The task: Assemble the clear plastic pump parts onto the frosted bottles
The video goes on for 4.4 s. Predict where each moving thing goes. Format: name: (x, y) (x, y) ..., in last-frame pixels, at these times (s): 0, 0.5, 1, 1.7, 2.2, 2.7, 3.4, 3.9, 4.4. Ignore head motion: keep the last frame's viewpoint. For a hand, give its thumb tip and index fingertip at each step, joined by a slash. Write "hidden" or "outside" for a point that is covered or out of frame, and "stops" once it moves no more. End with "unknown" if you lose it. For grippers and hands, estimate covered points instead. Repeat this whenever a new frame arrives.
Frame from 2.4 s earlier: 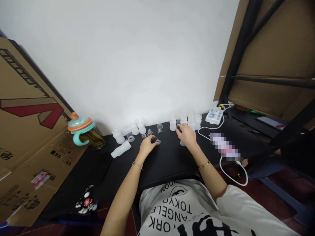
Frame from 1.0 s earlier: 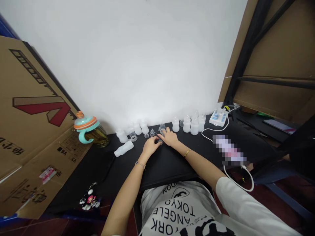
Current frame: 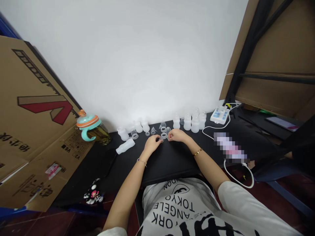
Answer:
clear plastic screw collar: (164, 136) (164, 136) (164, 136) (164, 136) (160, 135) (161, 136) (161, 135) (161, 132) (159, 131)
clear plastic screw collar: (169, 137) (168, 134) (165, 141) (165, 142) (165, 140) (164, 140) (162, 139) stops
clear silicone nipple: (161, 140) (161, 140) hidden hidden hidden hidden (165, 129) stops
left hand: (162, 140)/(161, 138) (161, 140)/(161, 138) (160, 139)/(161, 138) (160, 139)/(161, 137) (158, 134)/(159, 134) (159, 134)/(160, 135) (161, 137)/(162, 137) (163, 135)/(160, 128) (162, 134)/(159, 128)
right hand: (169, 141)/(169, 140) (167, 134)/(168, 135) (165, 140)/(169, 139) (166, 146)/(165, 140) (166, 144)/(165, 139) (165, 144)/(164, 138) (165, 126)/(166, 127) (166, 126)/(163, 130) (164, 127)/(162, 132)

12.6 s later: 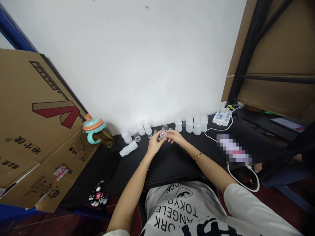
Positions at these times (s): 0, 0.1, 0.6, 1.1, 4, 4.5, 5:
left hand: (166, 138)/(163, 131) (166, 138)/(163, 131) (166, 138)/(165, 131) (164, 136)/(164, 131) (159, 135)/(159, 133) stops
right hand: (163, 135)/(165, 134) (163, 135)/(164, 134) (163, 136)/(164, 135) (163, 137)/(165, 135) outside unknown

